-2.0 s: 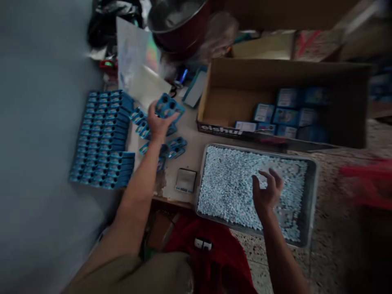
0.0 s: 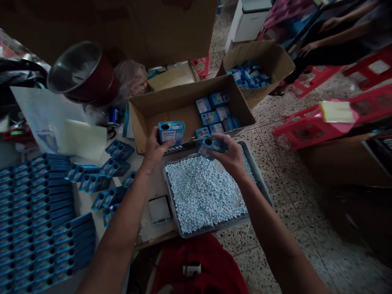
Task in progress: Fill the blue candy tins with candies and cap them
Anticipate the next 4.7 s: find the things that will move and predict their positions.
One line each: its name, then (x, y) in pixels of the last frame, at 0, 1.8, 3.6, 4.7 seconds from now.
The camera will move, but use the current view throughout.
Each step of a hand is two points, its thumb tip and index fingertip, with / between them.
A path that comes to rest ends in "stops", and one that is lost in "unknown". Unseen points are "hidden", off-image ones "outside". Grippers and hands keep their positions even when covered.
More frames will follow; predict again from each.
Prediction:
blue candy tin: (171, 132) (206, 212) (213, 181) (205, 179)
blue candy tin: (211, 147) (207, 222) (213, 190) (206, 187)
left hand: (176, 141)/(167, 133) (198, 218)/(204, 203) (214, 196)/(210, 177) (207, 191)/(202, 175)

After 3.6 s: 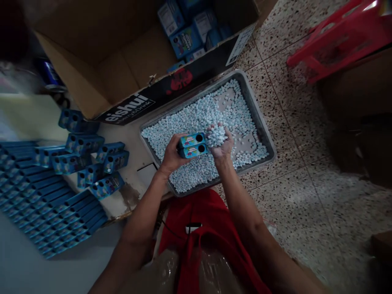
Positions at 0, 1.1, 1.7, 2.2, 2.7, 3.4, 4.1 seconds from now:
blue candy tin: (192, 140) (185, 140) (168, 129) (193, 130) (182, 140) (178, 137) (170, 138)
blue candy tin: (194, 151) (188, 149) (170, 138) (193, 140) (184, 149) (181, 146) (173, 148)
left hand: (197, 158)/(189, 137) (190, 153)/(181, 136) (175, 150)/(166, 123) (196, 150)/(190, 124) (188, 155)/(180, 138) (188, 151)/(176, 135) (184, 156)/(167, 134)
right hand: (224, 126)/(207, 122) (214, 127)/(199, 141) (206, 106)/(205, 103) (198, 119)/(194, 118) (219, 119)/(209, 125) (198, 130)/(188, 141) (192, 153)/(194, 144)

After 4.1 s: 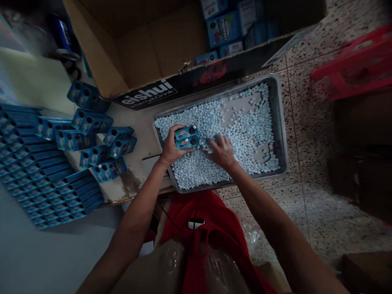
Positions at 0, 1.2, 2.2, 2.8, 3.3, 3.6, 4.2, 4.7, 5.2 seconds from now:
blue candy tin: (186, 132) (193, 139) (163, 139) (129, 152) (136, 147) (163, 143) (181, 139) (184, 139) (153, 153)
blue candy tin: (187, 143) (195, 147) (173, 145) (142, 154) (149, 151) (172, 149) (188, 146) (189, 147) (162, 158)
left hand: (196, 153)/(183, 128) (195, 150)/(192, 134) (179, 148)/(154, 137) (149, 155)/(122, 155) (157, 153)/(130, 146) (175, 151)/(156, 138) (187, 149)/(177, 134) (191, 151)/(184, 135) (169, 160)/(146, 151)
right hand: (203, 151)/(206, 142) (225, 133)/(205, 138) (204, 147)/(206, 141) (199, 145)/(203, 134) (185, 147)/(193, 149) (202, 132)/(199, 140) (201, 126)/(201, 143) (194, 131)/(191, 140) (224, 138)/(224, 143)

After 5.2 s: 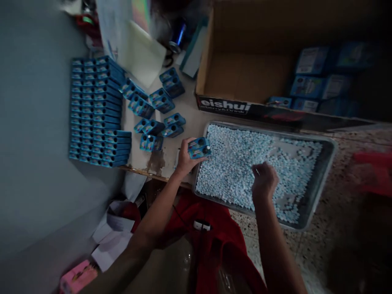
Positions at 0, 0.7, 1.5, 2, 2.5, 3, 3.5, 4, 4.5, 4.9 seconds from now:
blue candy tin: (198, 145) (186, 102) stops
blue candy tin: (200, 153) (190, 110) stops
blue candy tin: (280, 102) (280, 102) (275, 100) (252, 48) (255, 55) (254, 111) (211, 144) (216, 155) (241, 163) (265, 171)
blue candy tin: (307, 87) (307, 87) (291, 81) (288, 80) (258, 87) (242, 127) (203, 153) (207, 162) (226, 169) (246, 176)
left hand: (206, 157)/(194, 140) (197, 114)/(182, 105) (266, 105)/(271, 94) (240, 65)/(248, 47) (252, 61)/(245, 54) (248, 146)/(239, 110) (211, 159)/(205, 141) (213, 170)/(215, 147) unknown
right hand: (265, 163)/(262, 168) (323, 103)/(317, 112) (285, 91)/(302, 69) (279, 83)/(293, 76) (255, 98)/(273, 71) (240, 136)/(255, 119) (238, 138)/(237, 131) (279, 163)/(284, 155) (266, 156)/(264, 149) (281, 155)/(266, 152)

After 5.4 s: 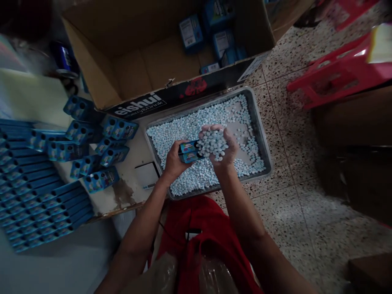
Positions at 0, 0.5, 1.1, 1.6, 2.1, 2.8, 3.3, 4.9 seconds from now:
blue candy tin: (189, 148) (185, 149) (183, 144) (172, 162) (182, 141) (172, 135) (177, 145) (173, 148)
blue candy tin: (191, 157) (187, 157) (187, 152) (180, 165) (191, 144) (180, 144) (179, 153) (177, 156)
left hand: (195, 161)/(186, 143) (195, 160)/(184, 143) (192, 155)/(181, 139) (185, 164)/(165, 160) (197, 145)/(174, 142) (187, 149)/(168, 132) (187, 157)/(175, 140) (177, 160)/(170, 145)
right hand: (224, 129)/(209, 130) (224, 129)/(198, 133) (211, 135)/(192, 142) (213, 160)/(218, 148) (205, 148)/(205, 140) (209, 134)/(207, 136) (202, 133)/(191, 138) unknown

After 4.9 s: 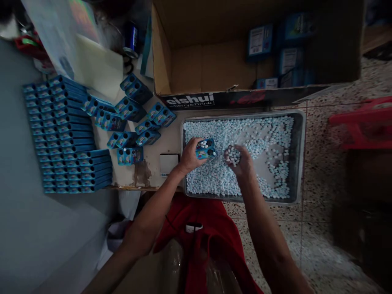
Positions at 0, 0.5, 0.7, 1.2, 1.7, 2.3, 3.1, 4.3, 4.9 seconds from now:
blue candy tin: (205, 145) (207, 151) (204, 151) (197, 141) (193, 150) (161, 138) (160, 132) stops
blue candy tin: (206, 154) (207, 158) (204, 158) (199, 150) (196, 158) (169, 145) (168, 139) stops
blue candy tin: (260, 41) (260, 41) (260, 41) (260, 41) (260, 41) (260, 41) (244, 31) (170, 101) (179, 120)
blue candy tin: (290, 61) (290, 61) (290, 61) (290, 61) (290, 61) (290, 61) (290, 61) (218, 109) (214, 129)
left hand: (205, 157)/(204, 141) (206, 162)/(207, 148) (204, 160)/(206, 145) (199, 153)/(196, 138) (193, 159)/(192, 144) (173, 146)/(157, 136) (148, 126)/(142, 121) (176, 98)/(164, 89) (181, 119)/(175, 112)

